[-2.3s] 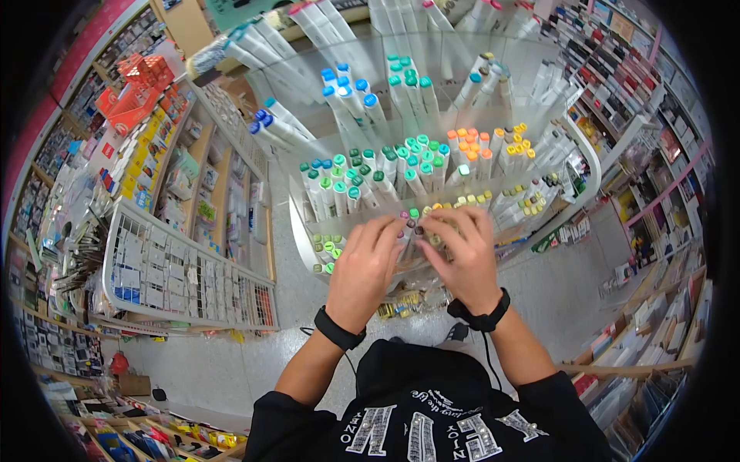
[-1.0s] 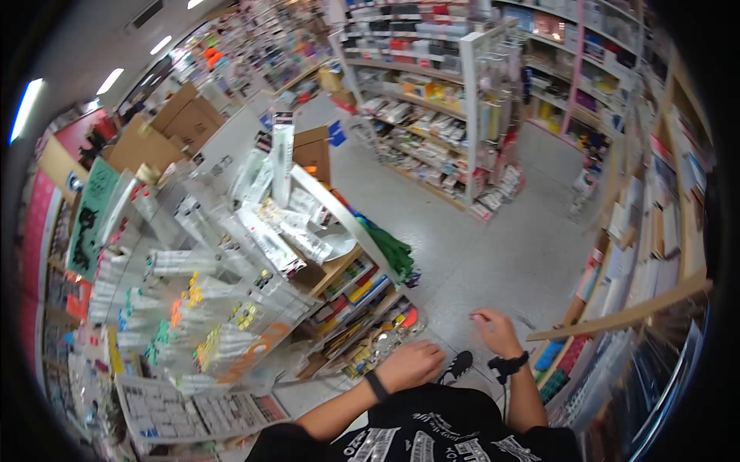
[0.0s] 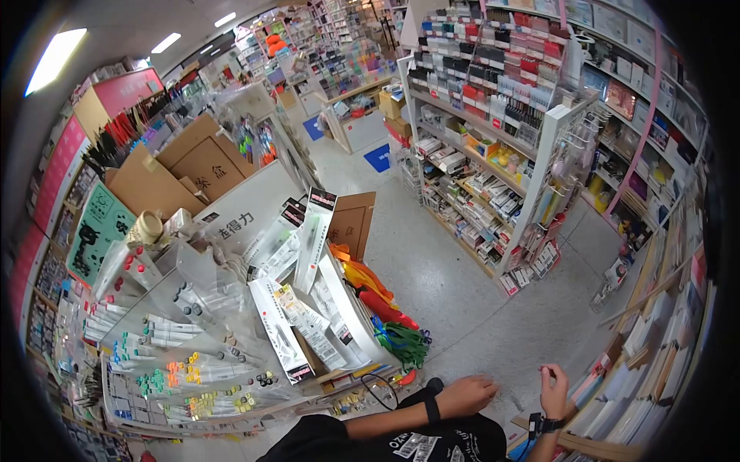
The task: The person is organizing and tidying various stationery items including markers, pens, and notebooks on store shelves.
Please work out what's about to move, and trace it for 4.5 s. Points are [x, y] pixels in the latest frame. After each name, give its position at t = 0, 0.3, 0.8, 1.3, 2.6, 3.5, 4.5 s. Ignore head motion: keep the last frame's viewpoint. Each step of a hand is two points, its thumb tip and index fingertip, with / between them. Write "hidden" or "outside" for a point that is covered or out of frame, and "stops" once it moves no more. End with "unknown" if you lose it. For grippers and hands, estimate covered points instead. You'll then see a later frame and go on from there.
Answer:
left hand: [491, 399]/[489, 395] [475, 377]/[473, 373] [512, 307]/[508, 308] [520, 237]/[516, 239] [393, 172]/[395, 181] [333, 134]/[336, 139] [292, 145]/[286, 144]
right hand: [545, 370]/[543, 370] [509, 324]/[508, 323] [514, 260]/[511, 260] [529, 213]/[527, 215] [377, 127]/[377, 130] [334, 125]/[336, 128] [290, 135]/[282, 134]

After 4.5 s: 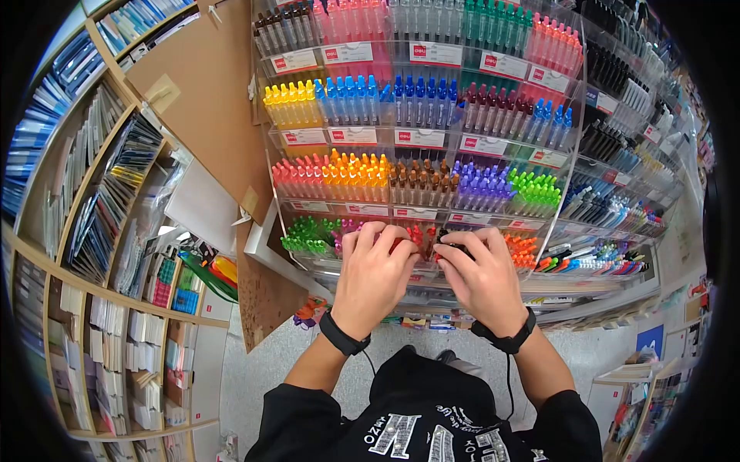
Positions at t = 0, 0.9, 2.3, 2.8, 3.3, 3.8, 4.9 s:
bunch of red pens: [416, 237] [427, 239] [409, 222] [412, 214] [421, 229] [429, 242] [405, 228]
left hand: [410, 260]/[412, 246] [414, 261]/[429, 247] [403, 233]/[398, 227] [400, 235]/[404, 223] [406, 235]/[409, 226] [413, 244]/[421, 231] [396, 256]/[410, 238]
right hand: [447, 267]/[444, 247] [454, 259]/[453, 245] [431, 238]/[427, 222] [429, 239]/[426, 226] [435, 239]/[430, 226] [441, 233]/[437, 220] [425, 252]/[423, 226]

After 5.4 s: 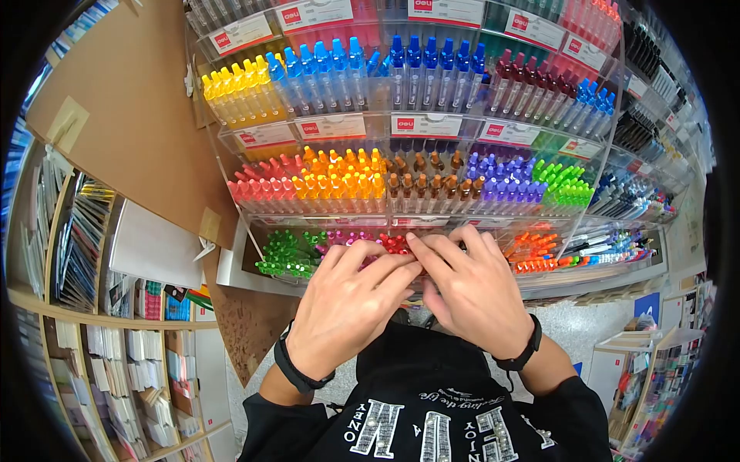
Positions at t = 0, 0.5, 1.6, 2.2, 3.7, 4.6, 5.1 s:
bunch of red pens: [397, 247] [419, 264] [424, 261] [409, 255] stops
left hand: [401, 296]/[416, 270] [410, 287]/[409, 241] [421, 299]/[435, 252] [404, 285]/[399, 239] [566, 297]/[589, 284] [630, 267]/[607, 264] [613, 269]/[593, 261]
right hand: [431, 288]/[419, 238] [437, 286]/[440, 248] [446, 282]/[441, 241] [449, 284]/[446, 249] [574, 335]/[579, 326] [614, 380]/[616, 377] [616, 354]/[617, 351]

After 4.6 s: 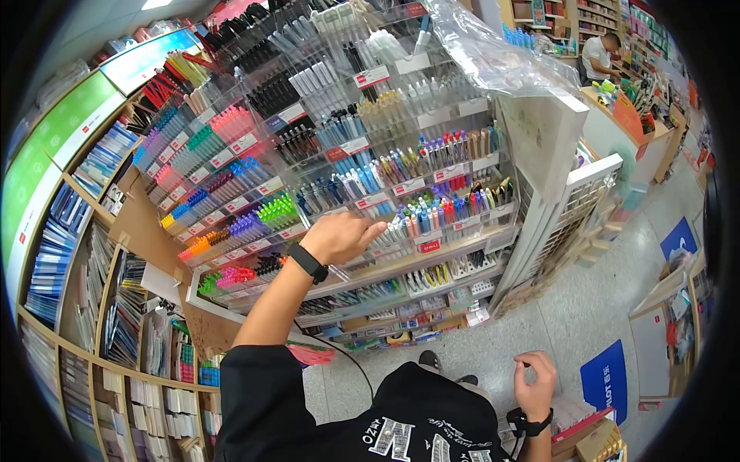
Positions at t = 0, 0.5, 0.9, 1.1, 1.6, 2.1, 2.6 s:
left hand: [381, 227]/[359, 237] [345, 238]/[336, 240] [330, 246]/[326, 226] [336, 241]/[334, 208] [365, 235]/[356, 216] [372, 234]/[358, 219] [376, 236]/[355, 222]
right hand: [520, 366]/[519, 362] [477, 329]/[473, 324] [399, 236]/[385, 219] [378, 218]/[365, 200] [384, 226]/[391, 210] [388, 229]/[394, 210] [388, 232]/[396, 214]

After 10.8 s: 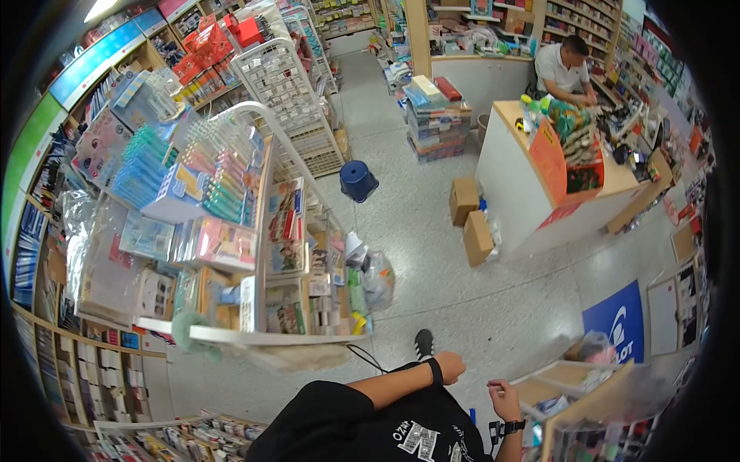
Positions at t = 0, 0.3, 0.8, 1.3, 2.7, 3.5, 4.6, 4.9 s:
left hand: [454, 381]/[450, 373] [462, 336]/[457, 332] [383, 327]/[373, 331] [421, 324]/[416, 335] [359, 174]/[356, 183] [352, 95]/[348, 101] [335, 58]/[334, 62] [325, 35]/[323, 33]
right hand: [491, 390]/[491, 386] [513, 363]/[513, 361] [510, 277]/[509, 277] [491, 215]/[489, 217] [428, 106]/[426, 108] [419, 105]/[421, 109] [385, 52]/[384, 54] [376, 45]/[376, 47]

